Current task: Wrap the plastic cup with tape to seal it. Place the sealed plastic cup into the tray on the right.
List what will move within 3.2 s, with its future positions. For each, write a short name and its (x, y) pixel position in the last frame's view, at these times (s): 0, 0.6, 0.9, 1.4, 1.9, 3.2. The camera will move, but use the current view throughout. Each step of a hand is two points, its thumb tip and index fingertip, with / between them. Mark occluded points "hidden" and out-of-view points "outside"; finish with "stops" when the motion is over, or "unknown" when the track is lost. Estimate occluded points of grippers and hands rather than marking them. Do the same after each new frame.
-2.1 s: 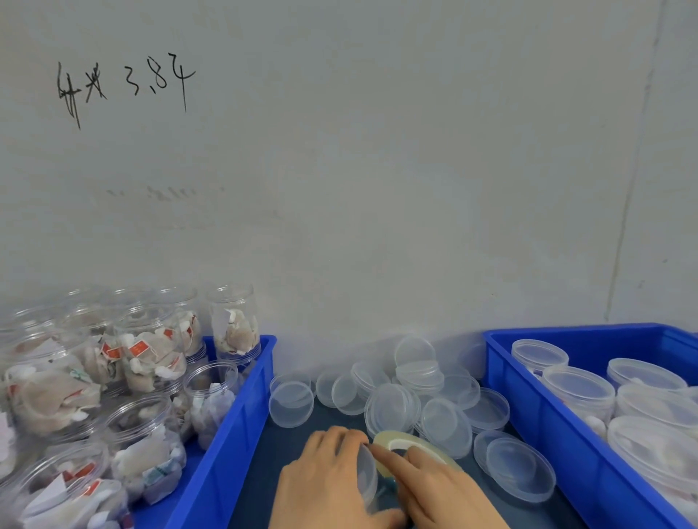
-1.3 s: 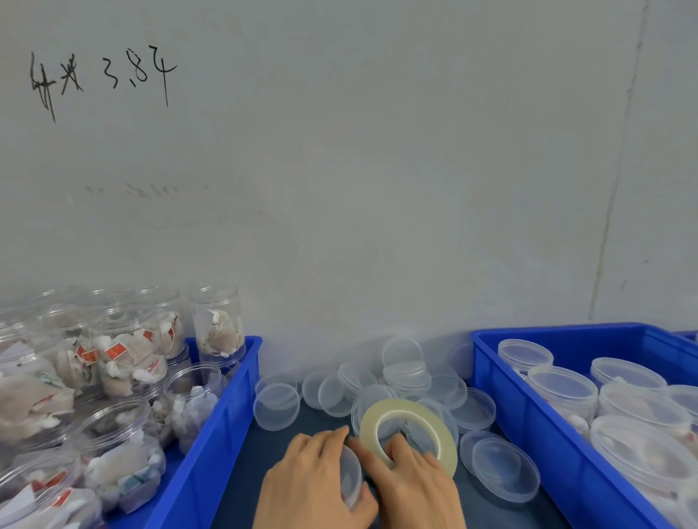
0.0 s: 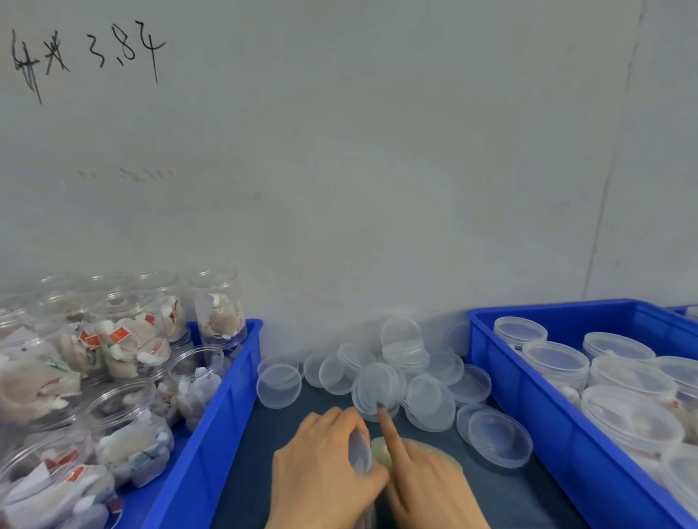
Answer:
roll of clear yellowish tape: (414, 456) (435, 456) (450, 456) (458, 487) stops
clear plastic cup of sachets: (356, 469) (367, 502) (489, 400) (588, 297) (580, 300) (576, 341)
left hand: (386, 458)/(365, 429) (360, 434)/(360, 420) (310, 458)/(332, 460) (373, 526)/(388, 506) (385, 513)/(396, 502) unknown

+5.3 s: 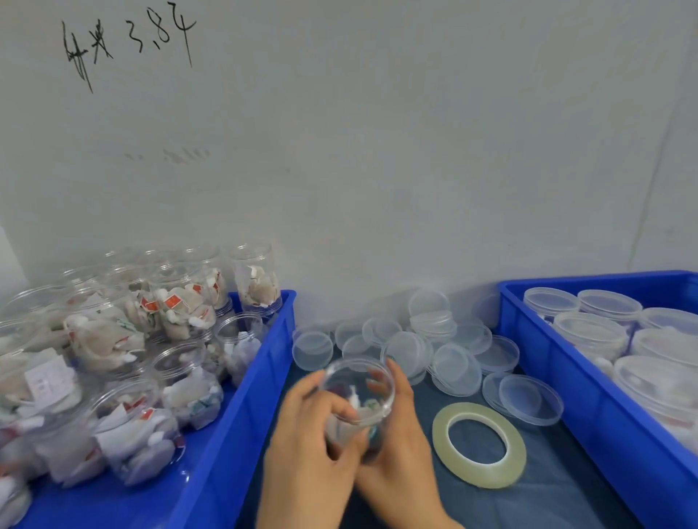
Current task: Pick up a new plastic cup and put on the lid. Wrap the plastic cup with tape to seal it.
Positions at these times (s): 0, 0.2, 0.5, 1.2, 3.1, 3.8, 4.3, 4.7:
roll of clear yellowish tape: (479, 444) (479, 444) (479, 444) (479, 444) (479, 444) (476, 443) (457, 401) (449, 379)
clear plastic cup of sachets: (357, 409) (391, 425) (394, 424) (407, 412) (396, 441) (365, 428) (359, 415) (359, 415)
round translucent plastic lid: (406, 353) (406, 353) (406, 353) (360, 374) (383, 379) (373, 381) stops
right hand: (318, 448)/(378, 358) (359, 465)/(400, 381) (364, 475)/(390, 393) (375, 456)/(404, 389) unknown

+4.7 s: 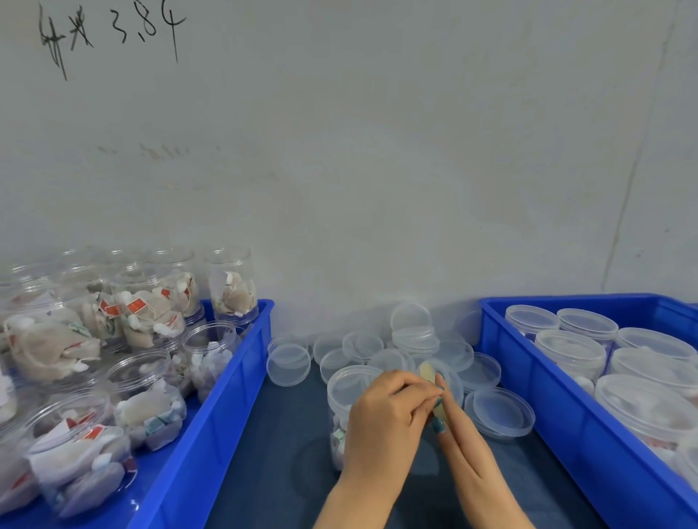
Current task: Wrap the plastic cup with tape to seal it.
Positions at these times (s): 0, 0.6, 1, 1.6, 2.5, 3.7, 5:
roll of clear yellowish tape: (434, 395) (452, 404) (456, 383) (479, 385) (429, 381) (425, 410) (458, 473)
clear plastic cup of sachets: (347, 420) (347, 420) (347, 420) (347, 420) (347, 420) (346, 478) (362, 491)
round translucent plastic lid: (356, 387) (356, 387) (356, 387) (356, 387) (356, 387) (358, 405) (385, 410)
left hand: (436, 395)/(438, 387) (433, 394)/(437, 390) (424, 418)/(411, 411) (353, 431)/(351, 438) (344, 412)/(323, 409) (366, 401)/(366, 399) (410, 426)/(381, 373)
right hand: (433, 433)/(428, 381) (439, 411)/(441, 385) (447, 429)/(426, 410) (420, 411)/(460, 421) (396, 400)/(421, 390) (407, 407)/(413, 400) (404, 413)/(392, 395)

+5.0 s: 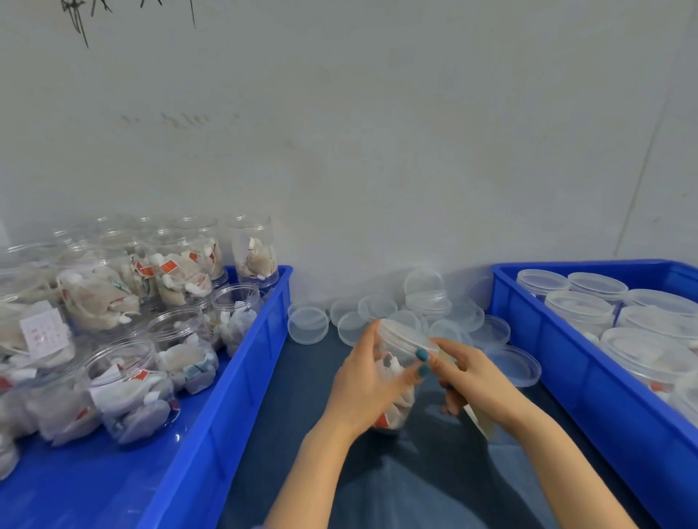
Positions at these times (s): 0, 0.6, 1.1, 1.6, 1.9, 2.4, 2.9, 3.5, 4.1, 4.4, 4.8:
roll of clear yellowish tape: (469, 406) (443, 357) (450, 384) (453, 382) (451, 386) (452, 378) (471, 391) (469, 400) (437, 356) (428, 351) (433, 352)
clear plastic cup of sachets: (396, 380) (377, 395) (389, 408) (398, 393) (387, 393) (391, 397) (398, 397) (395, 390) (387, 400) stops
round translucent plastic lid: (408, 338) (388, 352) (403, 362) (408, 351) (397, 350) (404, 349) (411, 339) (414, 340) (392, 362) stops
left hand: (426, 365)/(398, 324) (403, 371)/(388, 350) (402, 373)/(401, 356) (439, 382)/(387, 329) (419, 376)/(381, 336) (416, 373)/(392, 343) (413, 360)/(403, 334) (398, 349)/(393, 325) (412, 396)/(397, 330) (433, 401)/(394, 329) (426, 382)/(393, 329)
right hand: (421, 355)/(408, 343) (417, 356)/(408, 342) (424, 373)/(407, 360) (428, 352)/(416, 372) (435, 364)/(418, 358) (433, 359)/(417, 356) (443, 350)/(428, 352) (436, 361)/(432, 389) (419, 374)/(394, 342) (409, 374)/(390, 338) (417, 367)/(392, 335)

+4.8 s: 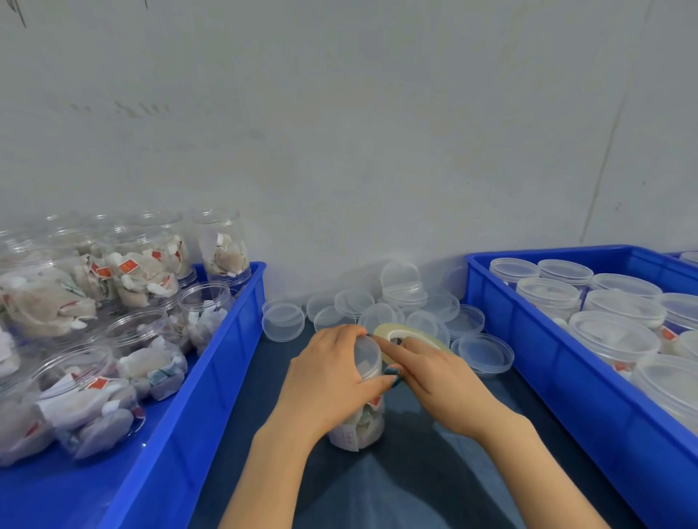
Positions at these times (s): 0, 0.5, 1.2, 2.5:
roll of clear yellowish tape: (410, 344) (421, 320) (412, 369) (403, 396)
clear plastic cup of sachets: (358, 399) (359, 398) (357, 415) hidden
left hand: (400, 375)/(368, 322) (391, 361)/(372, 325) (386, 377)/(371, 348) unknown
right hand: (392, 360)/(366, 329) (407, 362)/(391, 357) (378, 385)/(380, 388) unknown

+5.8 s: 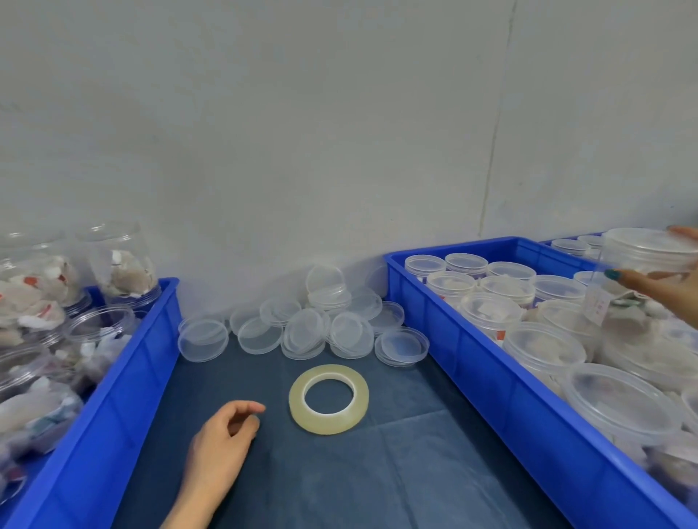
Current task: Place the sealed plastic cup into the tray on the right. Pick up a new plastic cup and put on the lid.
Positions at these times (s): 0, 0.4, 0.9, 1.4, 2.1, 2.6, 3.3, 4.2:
clear plastic cup of sachets: hidden outside outside outside outside outside (214, 432) (252, 404)
left hand: (253, 420)/(265, 412) (257, 408)/(269, 397) outside outside outside outside (245, 439)/(182, 375) (287, 423)/(240, 358)

